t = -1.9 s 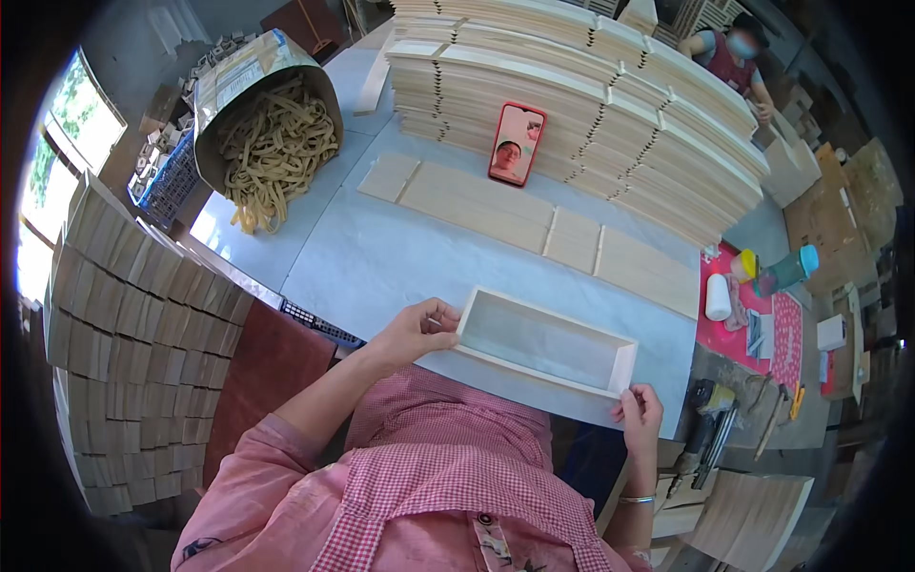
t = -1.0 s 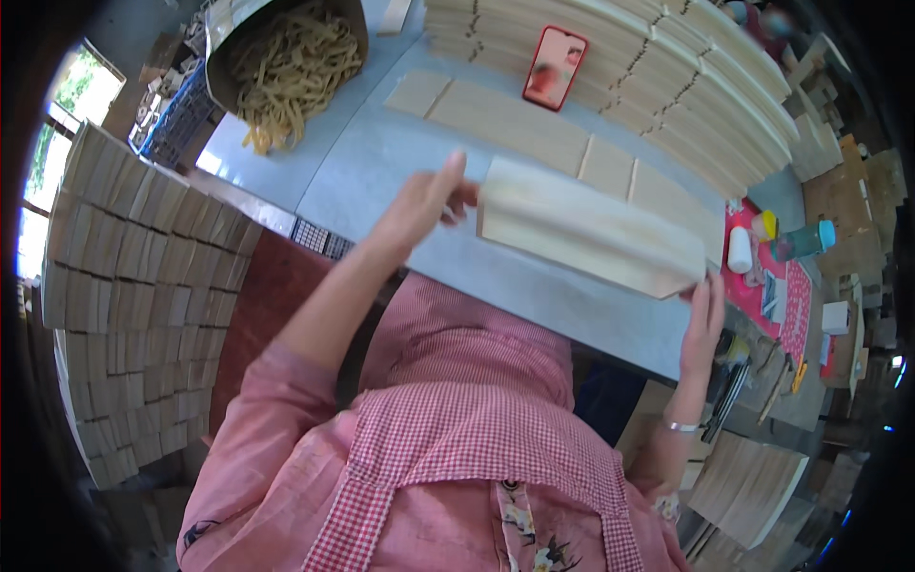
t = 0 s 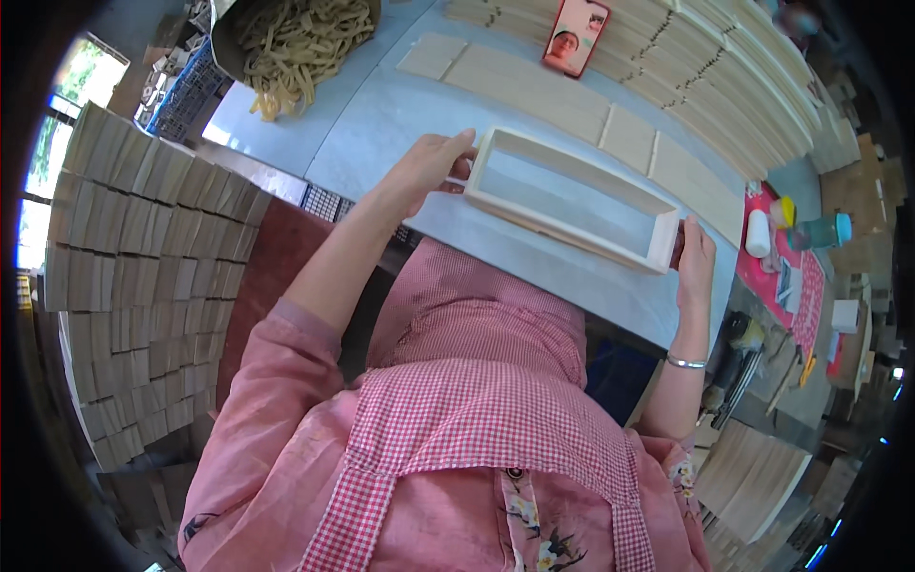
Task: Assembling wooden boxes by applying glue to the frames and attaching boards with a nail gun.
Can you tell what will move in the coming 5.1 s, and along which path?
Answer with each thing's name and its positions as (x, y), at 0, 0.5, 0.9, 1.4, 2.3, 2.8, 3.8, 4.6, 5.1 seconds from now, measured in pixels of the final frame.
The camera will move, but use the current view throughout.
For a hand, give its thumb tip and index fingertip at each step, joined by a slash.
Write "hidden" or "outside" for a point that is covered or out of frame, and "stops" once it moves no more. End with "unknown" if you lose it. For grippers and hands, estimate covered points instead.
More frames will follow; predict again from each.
rectangular wooden box frame: (573, 200) (548, 222) (549, 232) (559, 220) (550, 193) (543, 226) (559, 215) stops
white glue bottle with red nozzle: (758, 233) (758, 233) (755, 235) (782, 268) (546, 226) (557, 187) (659, 232) (708, 284) (696, 323)
left hand: (468, 135)/(477, 165) (435, 214)/(433, 204) (443, 223)/(444, 211) (468, 222)/(459, 194) (482, 228)/(473, 189) (483, 229)/(473, 191) (477, 228)/(469, 190) (473, 224)/(465, 188) (471, 223)/(462, 186)
right hand: (693, 217)/(671, 232) (630, 276)/(639, 266) (744, 241)/(764, 238) (786, 282)/(789, 279) (550, 233)/(584, 199) (553, 190)/(591, 167) (659, 232)/(690, 221) (711, 283)/(734, 280) (696, 324)/(721, 311)

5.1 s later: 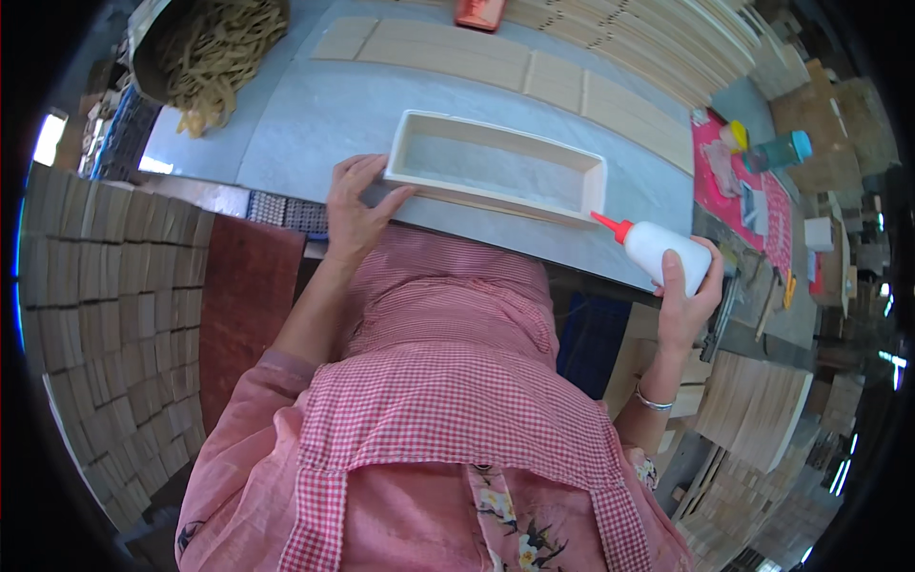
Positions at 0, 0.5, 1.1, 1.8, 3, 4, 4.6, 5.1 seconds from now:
rectangular wooden box frame: (497, 169) (504, 148) (501, 162) (501, 168) (494, 177) (507, 168) stops
white glue bottle with red nozzle: (663, 255) (487, 190) (580, 224) (666, 268) (709, 144) stops
flat rectangular wooden board: hidden hidden hidden hidden hidden hidden (751, 399) (401, 227)
left hand: (407, 191)/(393, 155) (415, 193)/(401, 155) (415, 191)/(400, 156) (408, 193)/(395, 156) (366, 215)/(368, 175) (304, 194)/(307, 205) (305, 160)/(317, 188) (282, 207)/(305, 203)
right hand: (663, 255)/(689, 239) (480, 195)/(518, 163) (578, 225)/(612, 202) (670, 269)/(694, 259) (716, 174)/(722, 173) (658, 373)/(653, 392) (714, 408)/(726, 419) (514, 295)/(490, 201)

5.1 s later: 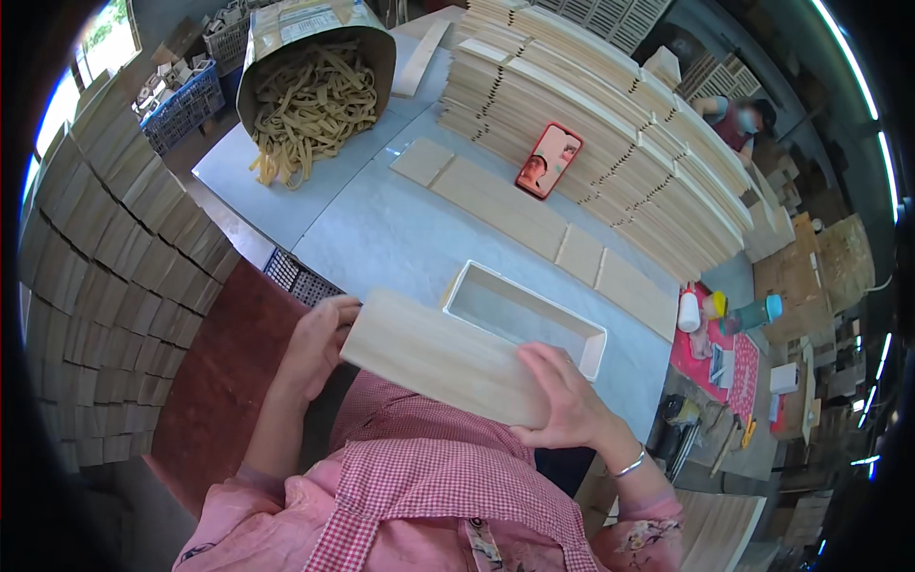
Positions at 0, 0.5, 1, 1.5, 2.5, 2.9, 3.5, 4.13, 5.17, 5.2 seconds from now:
rectangular wooden box frame: (526, 317) (526, 317) (506, 350) (499, 343) (509, 348) (513, 356) (549, 366) hidden hidden hidden
flat rectangular wooden board: (446, 359) (505, 316) (523, 316) (519, 313) (526, 318) (530, 325) (558, 335) (514, 315) (506, 318) (503, 319)
left hand: (340, 304)/(358, 307) (411, 299)/(416, 286) (436, 320)/(436, 304) (435, 311)/(434, 294) (428, 309)/(424, 301) (425, 312)/(420, 303) (520, 351)/(533, 324) (553, 374)/(560, 347) (569, 374)/(575, 343) (568, 376)/(575, 344)
right hand: (518, 426)/(519, 354) (570, 380)/(582, 317) (585, 374)/(592, 315) (572, 367)/(582, 316) (600, 387)/(606, 377) (587, 384)/(590, 383) (605, 348)/(610, 341) (591, 342)/(592, 339) (656, 448)/(681, 433) (657, 448)/(683, 432)

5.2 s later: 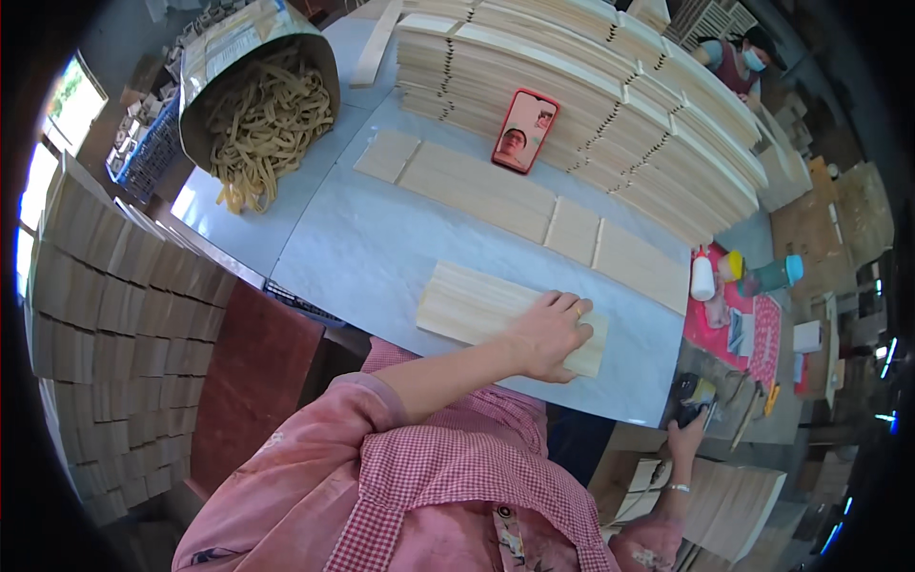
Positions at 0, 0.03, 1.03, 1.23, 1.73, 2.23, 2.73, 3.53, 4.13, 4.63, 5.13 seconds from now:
flat rectangular wooden board: (497, 312) (494, 312) (503, 312) (504, 312) (504, 314) (503, 315) (502, 316) (512, 319) (549, 315) stops
yellow pneumatic nail gun: (693, 400) (692, 397) (646, 409) (645, 408) (650, 384) (651, 375) (658, 337) (669, 359) (644, 385) (638, 383) (632, 377)
left hand: (570, 364)/(576, 329) (570, 366)/(576, 331) (578, 359)/(584, 325) (578, 359)/(585, 325) (575, 365)/(581, 328) (575, 365)/(581, 329) (574, 367)/(579, 329) (465, 347)/(479, 295) (506, 335)/(513, 303) stops
right hand: (676, 422)/(703, 406) (677, 422)/(705, 404) (633, 424)/(640, 425) (632, 423)/(639, 425) (635, 397)/(638, 407) (639, 392)/(642, 404) (647, 352)/(652, 365) (661, 373)/(666, 375) (634, 399)/(639, 408) (624, 398)/(629, 408) (619, 402)/(628, 405)

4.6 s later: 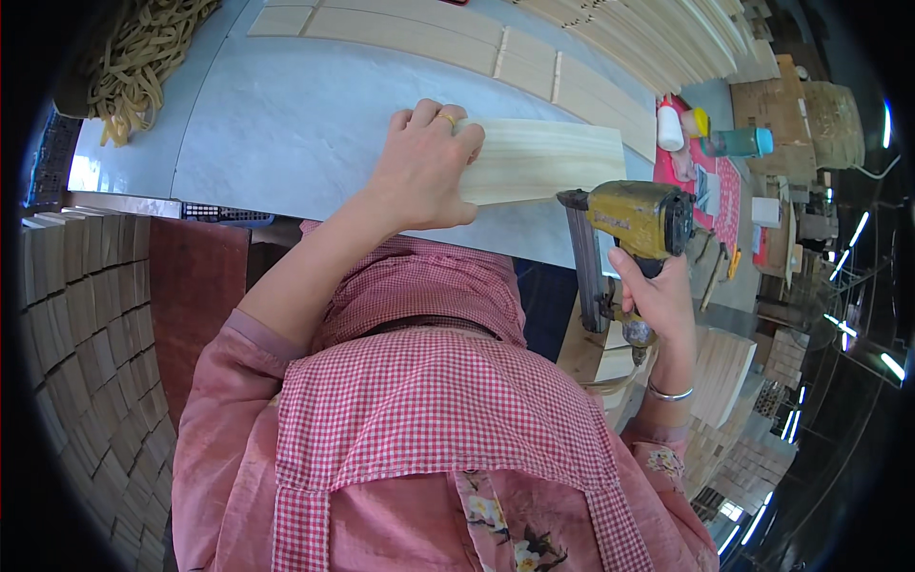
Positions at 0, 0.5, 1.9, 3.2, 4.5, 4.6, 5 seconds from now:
flat rectangular wooden board: (518, 162) (515, 156) (506, 135) (506, 135) (547, 156) (553, 161) (552, 167)
yellow pneumatic nail gun: (632, 235) (623, 227) (528, 205) (533, 144) (624, 129) stops
left hand: (461, 191)/(464, 154) (459, 192)/(464, 150) (418, 195)/(408, 116) (433, 177)/(396, 113) (518, 196)/(521, 147) (521, 199)/(528, 151) (522, 199)/(527, 152)
right hand: (614, 252)/(619, 264) (609, 256)/(616, 260) (527, 245)/(538, 227) (545, 199)/(560, 178) (623, 168)/(631, 172) stops

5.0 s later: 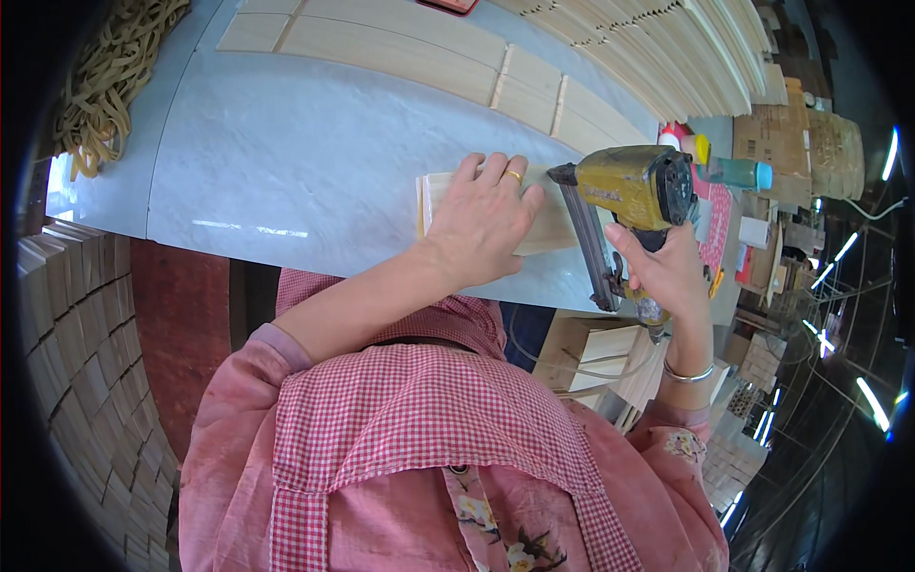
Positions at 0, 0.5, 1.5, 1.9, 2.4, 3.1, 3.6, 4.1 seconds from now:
rectangular wooden box frame: (422, 206) (419, 200) (203, 223) (187, 223) hidden hidden hidden hidden
flat rectangular wooden board: (545, 222) (543, 218) (196, 250) (172, 259) hidden hidden hidden hidden
yellow pneumatic nail gun: (629, 204) (640, 211) (659, 255) hidden hidden (661, 296) stops
long grooved wooden strip: (478, 89) (478, 89) (478, 89) (478, 89) (478, 89) (478, 89) (463, 98) (491, 135)
left hand: (510, 244)/(520, 197) (509, 244)/(519, 196) (196, 299)/(182, 278) (242, 312)/(238, 305) unknown
right hand: (613, 230)/(621, 229) (622, 228)/(630, 232) (656, 256)/(674, 250) (598, 219)/(615, 204) (529, 185)/(543, 165) (557, 175)/(576, 146) (582, 182)/(592, 155) (622, 209)/(629, 210)

